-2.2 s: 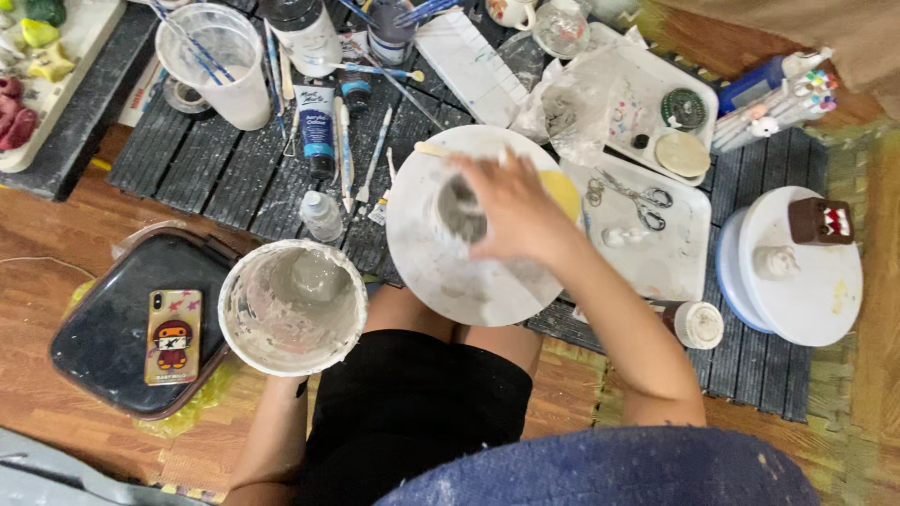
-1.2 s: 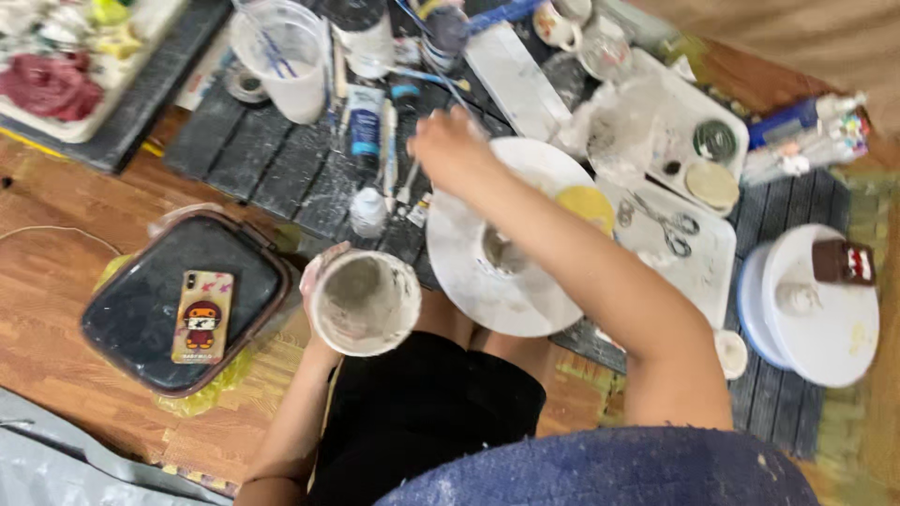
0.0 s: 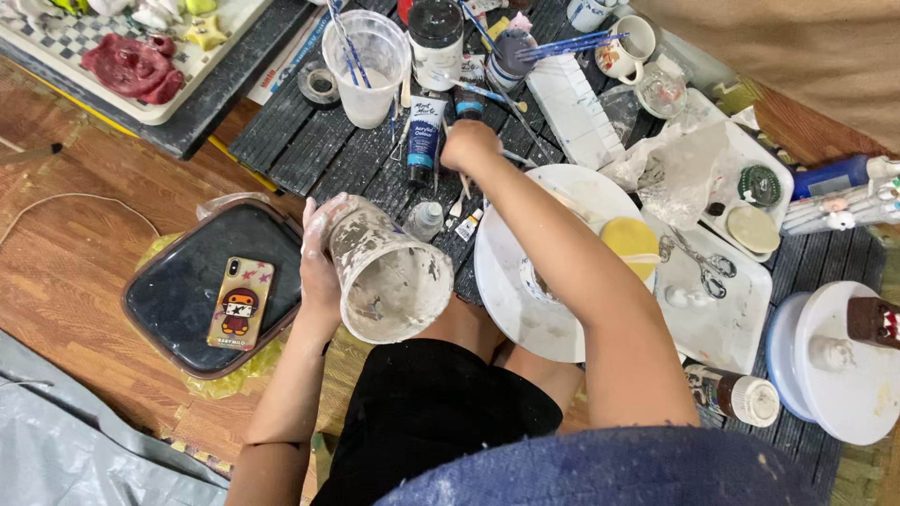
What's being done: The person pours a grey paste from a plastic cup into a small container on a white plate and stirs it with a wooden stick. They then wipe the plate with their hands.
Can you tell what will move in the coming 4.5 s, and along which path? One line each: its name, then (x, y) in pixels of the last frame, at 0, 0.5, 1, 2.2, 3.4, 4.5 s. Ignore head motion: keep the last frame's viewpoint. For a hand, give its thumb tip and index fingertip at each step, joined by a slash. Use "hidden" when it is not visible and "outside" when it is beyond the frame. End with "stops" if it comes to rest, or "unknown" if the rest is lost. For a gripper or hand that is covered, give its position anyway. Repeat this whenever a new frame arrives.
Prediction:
clay-smeared clear plastic cup: (382, 271) (442, 282) (529, 284) (555, 187) (545, 170) (520, 176)
long wooden sculpting spatula: (453, 152) (607, 148) (689, 391) (654, 292) (583, 301) (590, 307)
left hand: (378, 246)/(344, 209) (427, 287)/(385, 227) (500, 284)/(520, 232) (552, 186)/(566, 167) (538, 166)/(555, 167) (507, 183)/(484, 149)
right hand: (449, 159)/(459, 149) (584, 168)/(586, 149) (699, 424)/(673, 384) (606, 291)/(614, 279) (572, 312)/(563, 290) (594, 339)/(594, 318)

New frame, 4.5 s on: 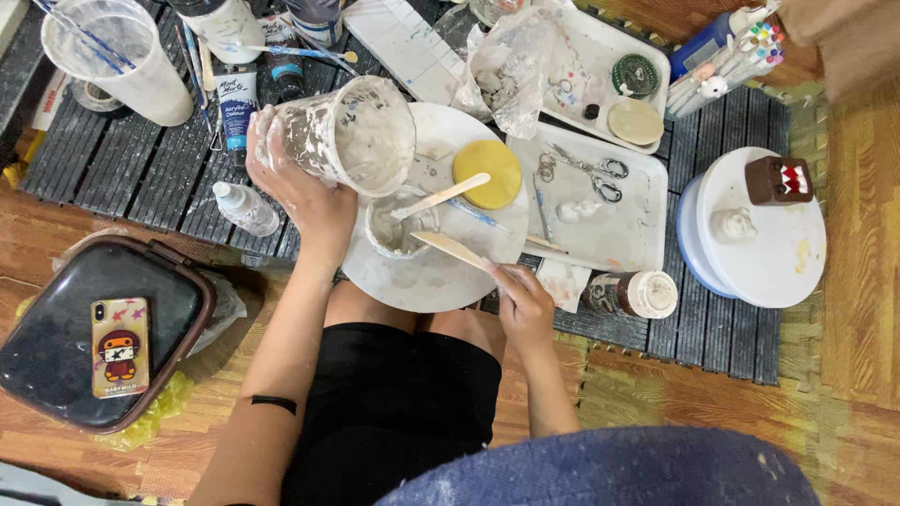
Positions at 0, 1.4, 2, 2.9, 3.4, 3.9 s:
clay-smeared clear plastic cup: (345, 136) (349, 163) (363, 168) (361, 169) (368, 166) (348, 156)
long wooden sculpting spatula: (465, 254) (390, 205) hidden hidden (438, 199) (459, 216)
left hand: (342, 147)/(275, 120) (353, 153)/(309, 149) (365, 160)/(332, 161) (361, 165)/(343, 165) (359, 169)/(354, 172) (354, 149)/(291, 142)
right hand: (501, 281)/(488, 261) (396, 227)/(392, 202) (421, 216)/(423, 197) (416, 212)/(402, 194) (434, 203)/(420, 203) (479, 221)/(461, 210)

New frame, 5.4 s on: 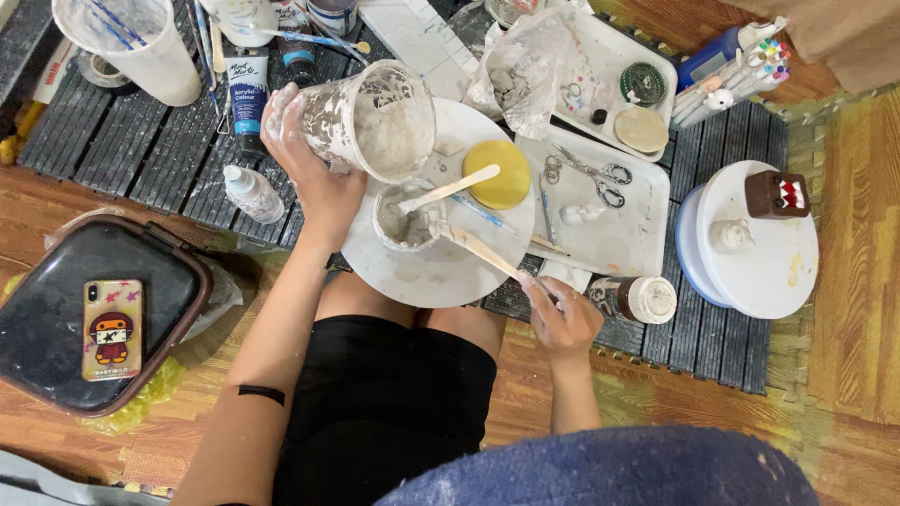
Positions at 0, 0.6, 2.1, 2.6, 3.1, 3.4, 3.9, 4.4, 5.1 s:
clay-smeared clear plastic cup: (364, 122) (370, 155) (361, 163) (344, 117) (349, 108) (344, 108) (344, 106) (348, 109) (356, 133)
long wooden sculpting spatula: (494, 257) (519, 244) (423, 230) (481, 236) (461, 255) (484, 262) (503, 243) (481, 243) (525, 199)
left hand: (361, 146)/(298, 97) (370, 142)/(293, 109) (360, 140)/(310, 131) (353, 143)/(272, 98) (347, 146)/(270, 97) (349, 143)/(265, 97) (350, 143)/(262, 97) (353, 147)/(266, 98) (355, 142)/(276, 99)
right hand: (534, 281)/(525, 274) (558, 265)/(568, 260) (438, 238)/(426, 220) (517, 262)/(507, 248) (492, 281)/(485, 273) (519, 288)/(510, 277) (545, 275)/(544, 263) (518, 272)/(519, 257) (568, 233)/(569, 229)

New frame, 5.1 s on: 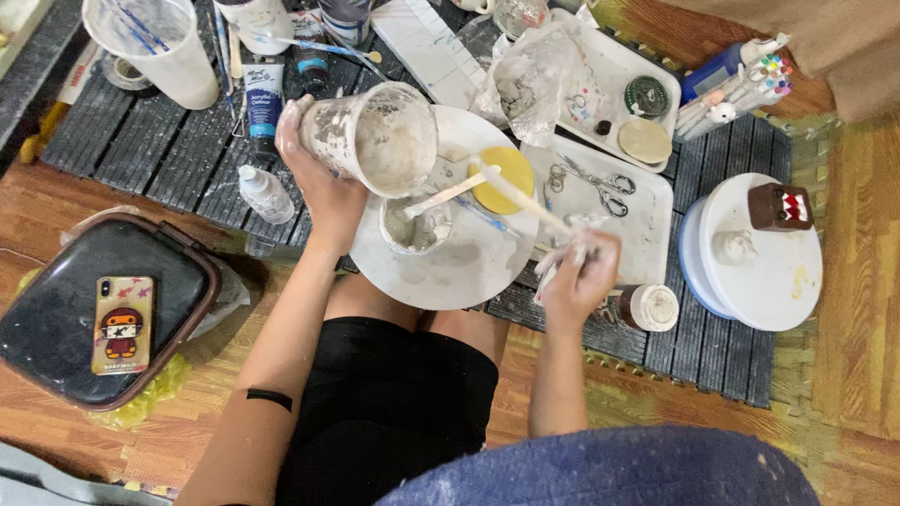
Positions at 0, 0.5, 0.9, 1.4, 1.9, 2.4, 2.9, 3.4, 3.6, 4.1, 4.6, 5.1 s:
clay-smeared clear plastic cup: (370, 138) (385, 147) (385, 139) (379, 127) (382, 127) (382, 113) (378, 106) (389, 104) (384, 103) (399, 120) (413, 135) (411, 124)
long wooden sculpting spatula: (532, 205) (502, 148) (492, 178) (517, 171) (523, 177) (509, 178) (492, 200) (484, 214) (484, 213) (488, 193) (493, 187) (464, 218)
left hand: (368, 146)/(295, 103) (374, 153)/(335, 95) (363, 129)/(337, 93) (362, 110)/(340, 77) (346, 126)/(353, 78) (347, 104)/(345, 64) (335, 82)/(338, 44) (352, 79)/(355, 45) (344, 88)/(352, 54) (381, 91)/(360, 55) (399, 96)/(379, 63) (397, 91)/(378, 58)
right hand: (573, 239)/(574, 235) (565, 172)/(561, 162) (541, 199)/(533, 187) (584, 222)/(564, 202) (576, 216)/(552, 204) (565, 214)/(552, 190) (532, 208)/(523, 198) (506, 219)/(493, 210) (508, 215)/(494, 208) (523, 219)/(521, 203) (524, 215)/(499, 186) (481, 235)/(480, 222)

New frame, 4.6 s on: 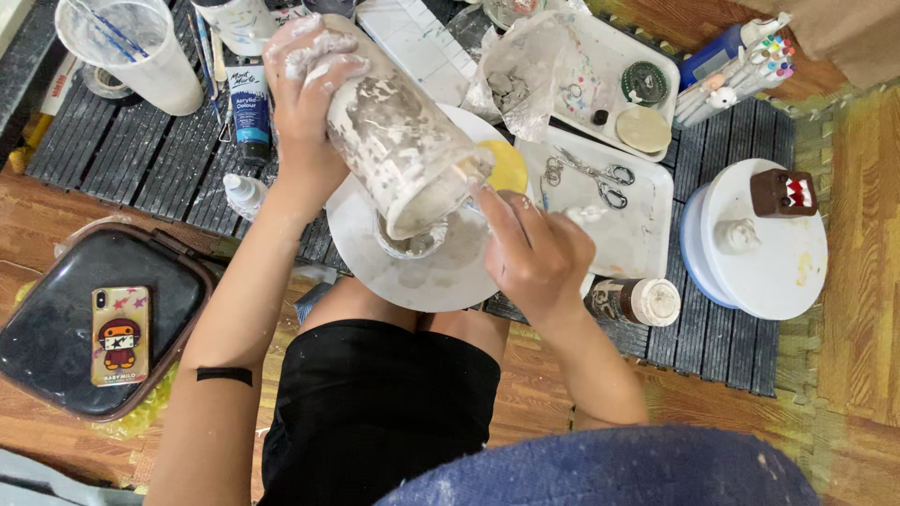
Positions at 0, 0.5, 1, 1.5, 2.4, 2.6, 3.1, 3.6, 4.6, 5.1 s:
clay-smeared clear plastic cup: (397, 135) (395, 124) (373, 119) (339, 118) (363, 119) (362, 121) (363, 122) (368, 174) (373, 185) (363, 179)
long wooden sculpting spatula: (478, 187) (452, 219) (465, 219) (472, 239) (471, 251) (476, 256) (514, 252) (520, 239) (418, 210) (395, 208)
left hand: (381, 95)/(357, 63) (379, 91)/(356, 58) (336, 92)/(327, 63) (328, 144)/(260, 101) (349, 158)/(294, 106) (346, 163)/(293, 106) (346, 168)/(291, 108) (360, 157)/(305, 128) (371, 164)/(316, 147) (357, 148)/(303, 135)
right hand: (512, 214)/(484, 185) (470, 234)/(468, 221) (491, 233)/(484, 229) (500, 268)/(497, 266) (508, 281)/(502, 278) (515, 285)/(507, 285) (550, 289)/(551, 286) (551, 267)/(561, 264) (427, 237)/(408, 208) (409, 234)/(396, 199)

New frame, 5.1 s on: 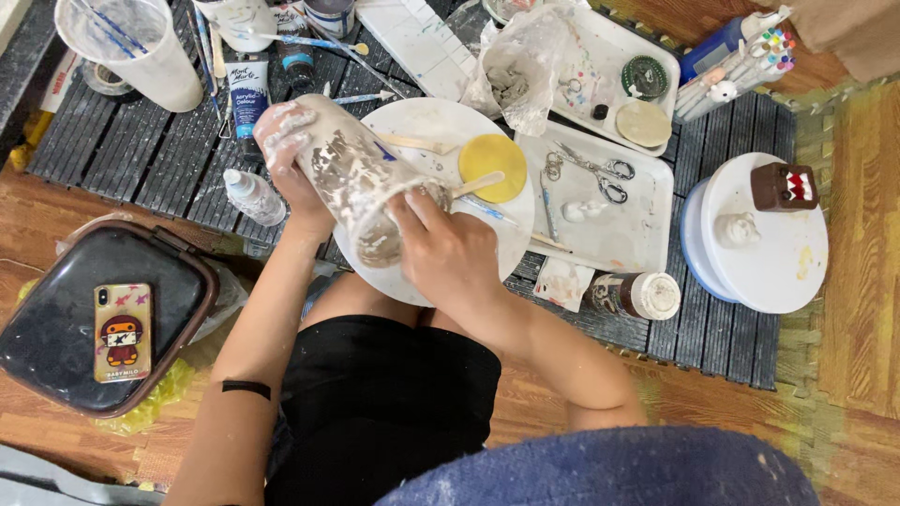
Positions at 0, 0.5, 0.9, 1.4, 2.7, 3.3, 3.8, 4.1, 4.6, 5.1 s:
clay-smeared clear plastic cup: (364, 179) (349, 155) (372, 150) (382, 152) (360, 116) (361, 117) (364, 121) stops
long wooden sculpting spatula: (397, 208) (415, 215) (429, 219) (445, 225) (478, 242) (505, 247) (486, 237) (498, 236) (504, 233) (499, 243)
left hand: (359, 147)/(303, 135) (348, 127)/(290, 121) (348, 129)/(321, 134) (341, 133)/(331, 148) (369, 148)/(288, 104) stops
right hand: (411, 234)/(397, 199) (406, 208)/(404, 201) (427, 202)/(411, 203) (460, 225)/(445, 225) (522, 275)/(512, 262) (559, 275)/(545, 266) (542, 268)/(537, 256) (548, 268)/(546, 254) (553, 269)/(549, 256) (534, 262)/(541, 248)

